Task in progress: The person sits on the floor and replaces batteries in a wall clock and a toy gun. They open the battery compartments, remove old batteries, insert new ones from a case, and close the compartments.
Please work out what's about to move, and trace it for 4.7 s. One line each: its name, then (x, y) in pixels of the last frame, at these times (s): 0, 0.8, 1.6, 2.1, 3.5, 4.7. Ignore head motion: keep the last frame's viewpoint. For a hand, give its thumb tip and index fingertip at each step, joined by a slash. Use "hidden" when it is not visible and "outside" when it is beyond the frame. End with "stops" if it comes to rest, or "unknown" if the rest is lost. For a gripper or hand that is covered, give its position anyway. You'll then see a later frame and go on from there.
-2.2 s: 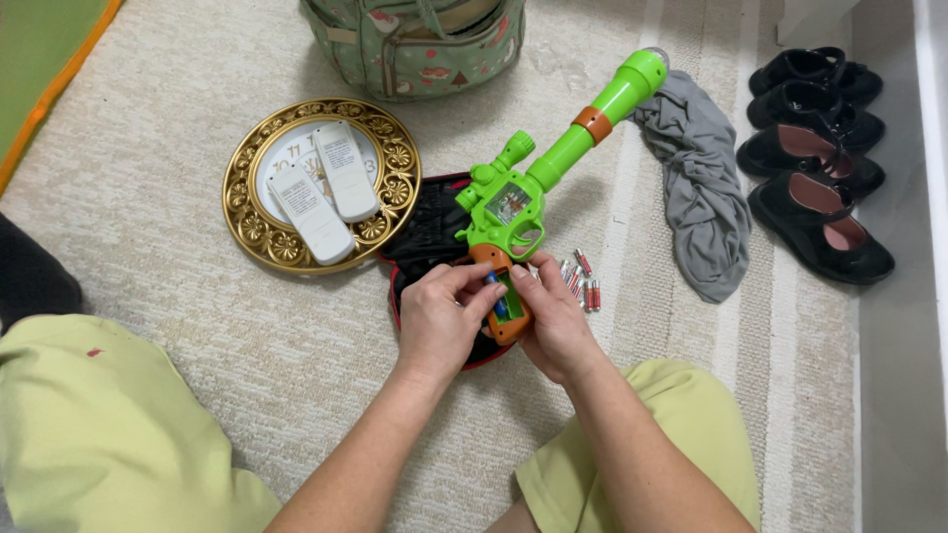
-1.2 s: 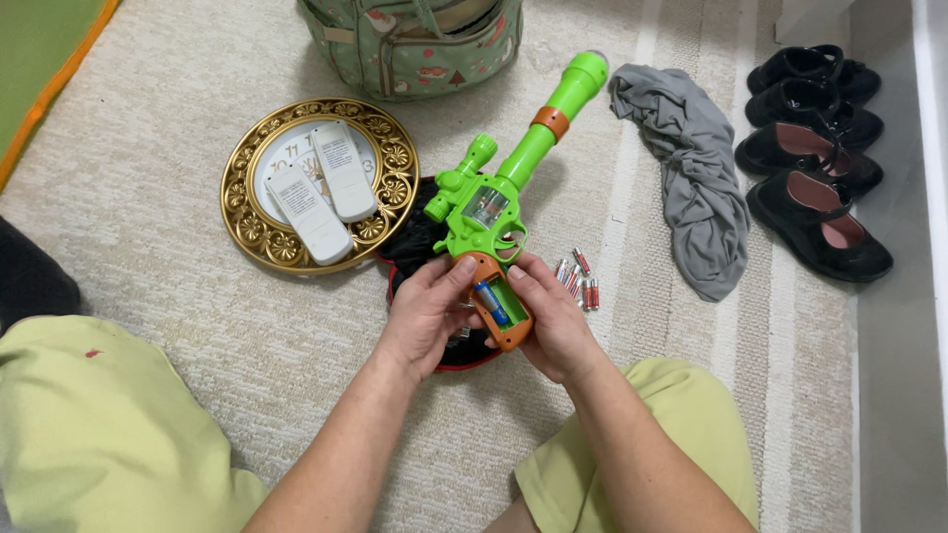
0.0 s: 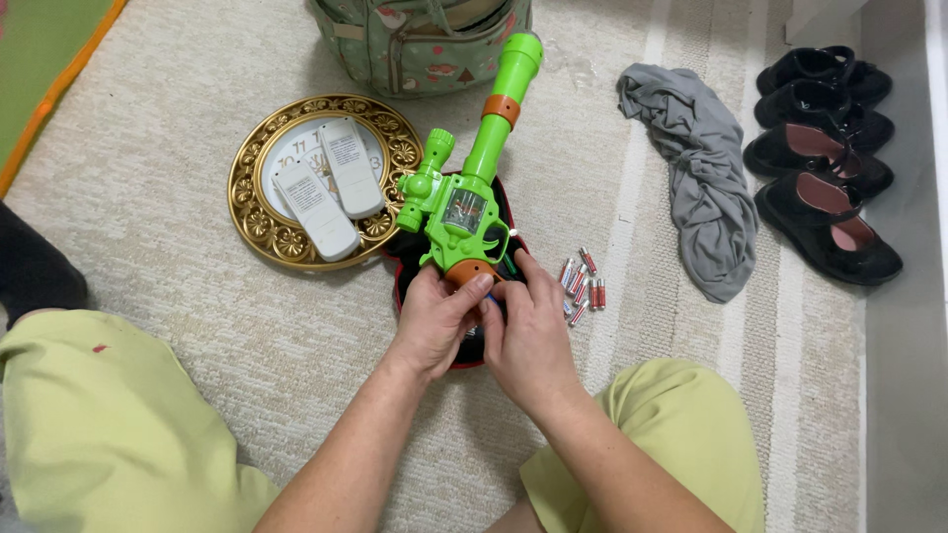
green and orange toy gun: (467, 203) (465, 202) (473, 224) (471, 226) (480, 262) (464, 261)
blue AA battery: (493, 301) (499, 297) (495, 318) (525, 288) (485, 348) hidden
left hand: (484, 278)/(477, 251) (486, 291)/(475, 252) (475, 301)/(486, 277) (469, 301)/(485, 276) (463, 335)/(482, 310) (481, 345)/(474, 307)
right hand: (487, 304)/(498, 287) (488, 311)/(497, 291) (492, 328)/(506, 311) (521, 303)/(534, 292) (482, 359)/(493, 345) (488, 360)/(492, 352)

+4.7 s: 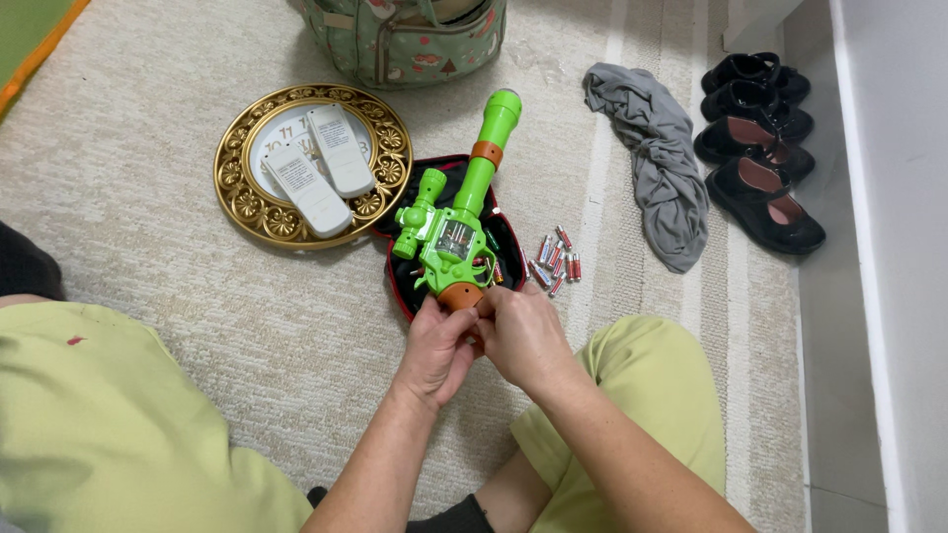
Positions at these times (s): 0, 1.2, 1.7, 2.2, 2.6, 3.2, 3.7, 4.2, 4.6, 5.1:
green and orange toy gun: (456, 232) (398, 189) (390, 184) (433, 192) (433, 195) (432, 199) (434, 200) stops
blue AA battery: hidden (400, 291) (381, 282) (421, 289) (430, 289) (436, 290) (436, 290) (438, 294) stops
black and gold AA battery: hidden (497, 267) (497, 267) (495, 253) (493, 241) (465, 267) (451, 275) (446, 280) stops
left hand: (475, 309)/(465, 277) (389, 268)/(391, 234) (373, 259)/(377, 225) (414, 267)/(415, 229) (419, 264)/(413, 228) (423, 265)/(407, 231) (427, 267)/(408, 234) (426, 269)/(406, 240) (426, 272)/(413, 241) (432, 270)/(415, 240)
right hand: (481, 322)/(485, 315) (542, 258)/(548, 252) (506, 284)/(508, 270) (480, 291)/(491, 272) (487, 256)/(500, 245) (467, 278)/(472, 257) (452, 295)/(462, 281) (454, 297)/(458, 283) (454, 294)/(465, 291) (456, 291)/(476, 293)

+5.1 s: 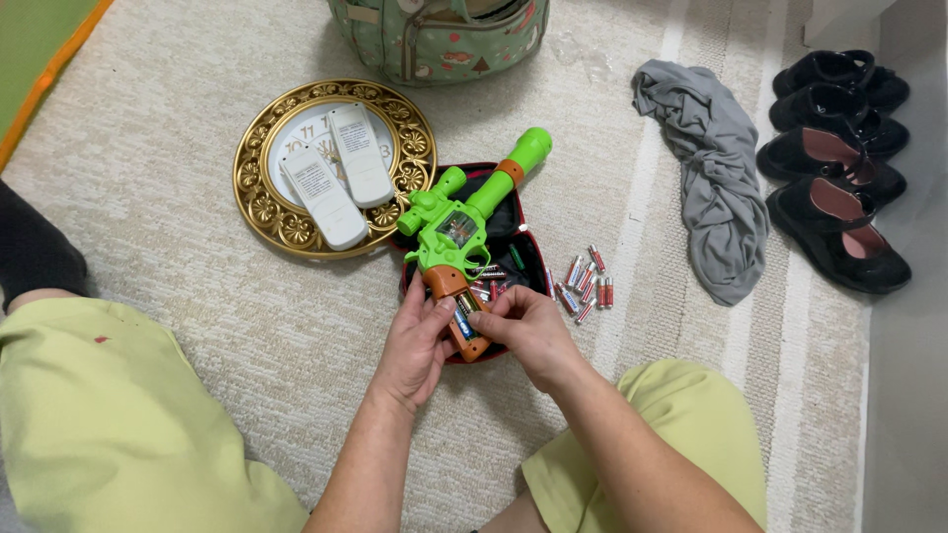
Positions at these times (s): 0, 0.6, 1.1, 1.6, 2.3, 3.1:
green and orange toy gun: (461, 222) (473, 214) (455, 195) (517, 151) (569, 117) (564, 136)
blue AA battery: (462, 324) (468, 324) (457, 303) (502, 242) (548, 189) (541, 210)
black and gold AA battery: (470, 309) (475, 309) (468, 297) (513, 237) (559, 187) (552, 207)
left hand: (450, 297)/(434, 259) (456, 299)/(437, 251) (443, 283)/(426, 236) (497, 240)/(469, 204) (451, 259)/(445, 231) (466, 316)/(459, 286)
right hand: (474, 317)/(496, 320) (476, 311)/(482, 294) (461, 353)/(469, 280) (504, 284)/(521, 231) (546, 222)/(569, 185) (547, 247)/(583, 212)

